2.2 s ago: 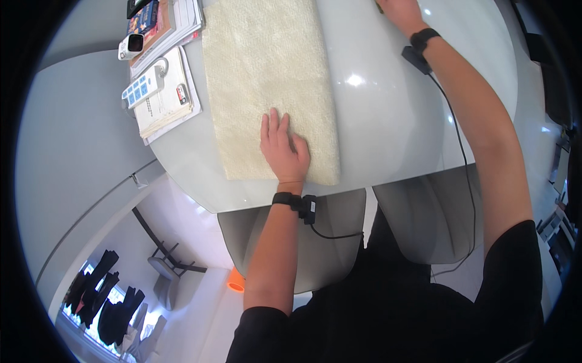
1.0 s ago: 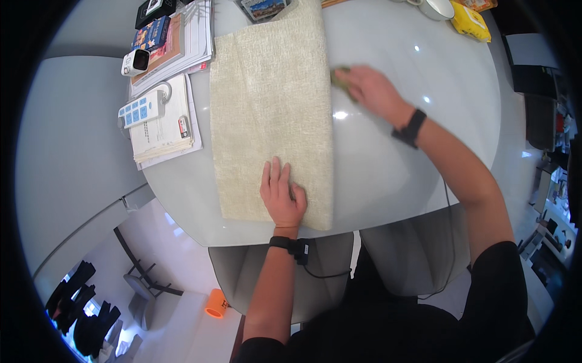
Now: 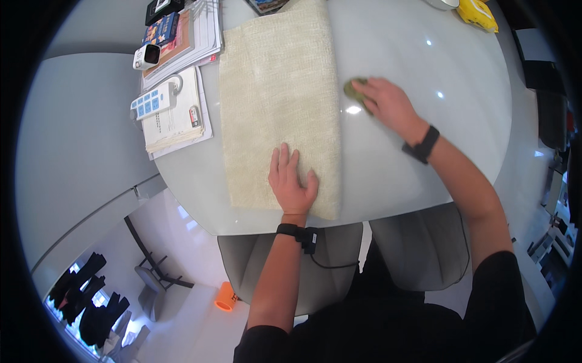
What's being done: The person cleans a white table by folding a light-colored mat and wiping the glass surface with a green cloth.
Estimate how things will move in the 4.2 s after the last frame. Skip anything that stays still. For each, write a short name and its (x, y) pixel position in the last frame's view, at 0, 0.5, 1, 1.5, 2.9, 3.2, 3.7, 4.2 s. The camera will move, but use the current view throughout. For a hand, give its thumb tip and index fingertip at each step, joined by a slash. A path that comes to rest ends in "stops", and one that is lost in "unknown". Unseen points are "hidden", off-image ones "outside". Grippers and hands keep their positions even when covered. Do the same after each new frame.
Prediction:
cream fabric mat: (281, 111) (281, 108) (279, 113) (267, 124) (245, 129) stops
green cleaning cloth: (356, 89) (367, 138) (374, 68) (357, 43) (315, 122) (283, 41) (300, 100) (296, 104)
left hand: (308, 173)/(296, 153) (334, 177)/(308, 150) (310, 196)/(307, 178) (278, 206)/(266, 188) (299, 187)/(276, 168) stops
right hand: (367, 101)/(355, 83) (378, 147)/(369, 131) (383, 78)/(375, 64) (364, 48)/(357, 37) (326, 122)/(321, 121) (295, 50)/(285, 46) (313, 103)/(299, 101) (309, 106)/(297, 101)

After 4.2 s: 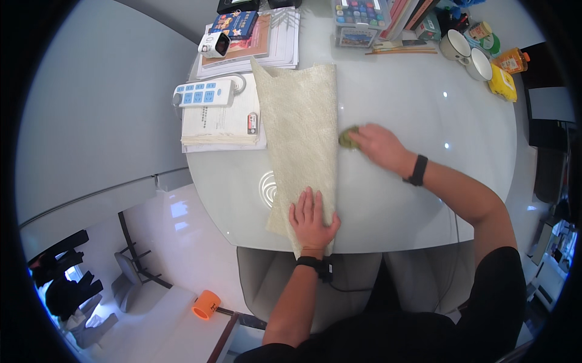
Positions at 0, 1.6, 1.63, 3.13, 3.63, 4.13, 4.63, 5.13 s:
green cleaning cloth: (348, 138) (347, 227) (349, 227) (498, 175) (382, 228) (490, 188) (463, 156) (466, 138)
left hand: (332, 213)/(317, 192) (322, 209)/(309, 189) (322, 209)/(309, 188) (318, 209)/(307, 188) (315, 209)/(305, 188) (313, 208)/(303, 188) (308, 209)/(295, 190) (309, 209)/(296, 189)
right hand: (360, 142)/(350, 135) (357, 223)/(354, 221) (360, 224)/(357, 222) (495, 179)/(498, 177) (389, 235)/(383, 226) (488, 195)/(492, 188) (467, 168)/(464, 158) (467, 150)/(468, 143)

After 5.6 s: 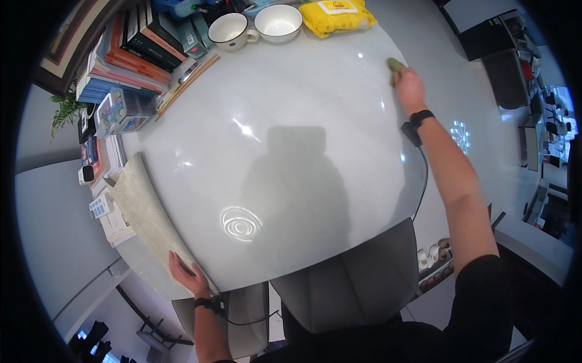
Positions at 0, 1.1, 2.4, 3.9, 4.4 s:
green cleaning cloth: (395, 67) (404, 55) (301, 48) (268, 67) (235, 82)
right hand: (396, 72)/(398, 70) (405, 54)/(407, 51) (300, 53)/(302, 47) (270, 72)/(266, 64) (243, 89)/(235, 80)

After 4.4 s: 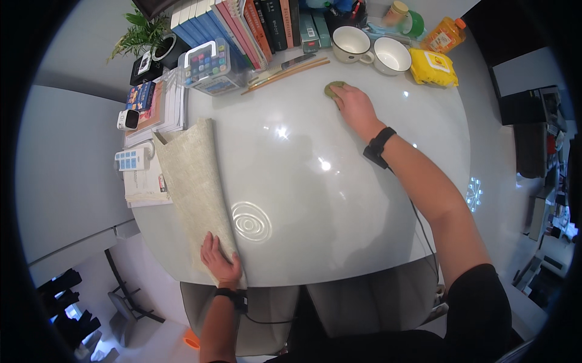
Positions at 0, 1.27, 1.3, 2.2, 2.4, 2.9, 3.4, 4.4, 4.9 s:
green cleaning cloth: (334, 90) (373, 95) (390, 92) (431, 91) (441, 99) (413, 99) (463, 143) (424, 95) (456, 93)
right hand: (339, 99)/(333, 88) (378, 106)/(369, 98) (395, 101)/(386, 92) (433, 98)/(428, 90) (441, 105)/(439, 96) (419, 110)/(409, 99) (460, 148)/(463, 138) (425, 101)/(421, 92) (454, 95)/(453, 87)

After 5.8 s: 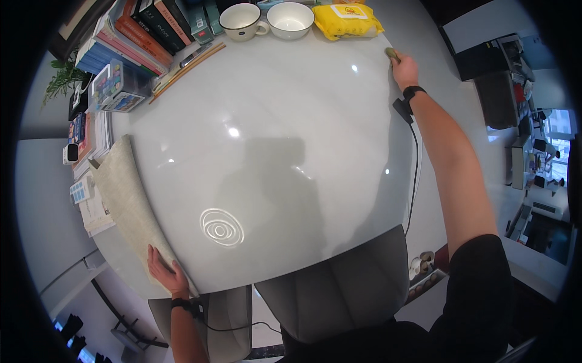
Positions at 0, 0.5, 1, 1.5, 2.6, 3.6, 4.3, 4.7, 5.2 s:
green cleaning cloth: (392, 54) (306, 88) (357, 73) (382, 92) (363, 81) (396, 85) (327, 94) (252, 245) (252, 89)
left hand: (172, 260)/(153, 248) (175, 259)/(156, 246) (174, 259)/(155, 247) (176, 258)/(157, 245) (173, 259)/(155, 246) (173, 264)/(152, 251) (176, 257)/(156, 245) (177, 256)/(157, 243) (184, 252)/(163, 240)
right hand: (391, 57)/(391, 49) (312, 99)/(300, 90) (362, 82)/(353, 71) (381, 99)/(378, 89) (367, 88)/(361, 78) (395, 85)/(395, 80) (331, 107)/(325, 93) (266, 249)/(254, 250) (259, 98)/(250, 87)

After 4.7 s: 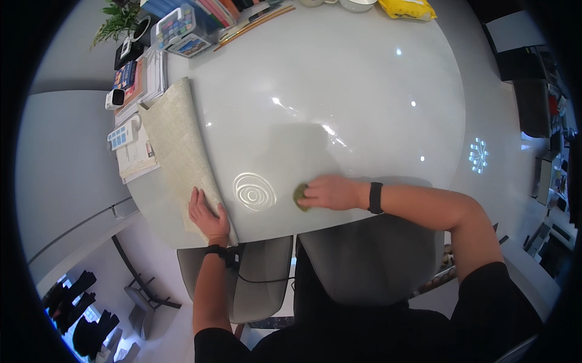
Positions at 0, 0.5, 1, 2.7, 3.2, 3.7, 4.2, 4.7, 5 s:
cream fabric mat: (184, 157) (184, 157) (184, 157) (182, 169) (191, 159) (245, 134) (253, 127) (268, 165) (295, 142)
green cleaning cloth: (302, 196) (318, 49) (262, 159) (261, 206) (384, 244) (379, 245) (422, 253) (408, 248) (411, 247)
left hand: (219, 205)/(200, 190) (228, 200)/(208, 186) (229, 202)/(208, 189) (213, 218)/(194, 209) (234, 206)/(219, 194) (289, 171)/(258, 170) (243, 174)/(242, 176) (367, 146)/(360, 138) (370, 167)/(372, 157)
right hand: (316, 201)/(304, 201) (324, 58)/(316, 47) (277, 157)/(259, 166) (277, 213)/(261, 211) (387, 251)/(384, 240) (381, 251)/(380, 240) (417, 257)/(419, 246) (410, 256)/(410, 245) (413, 253)/(413, 242)

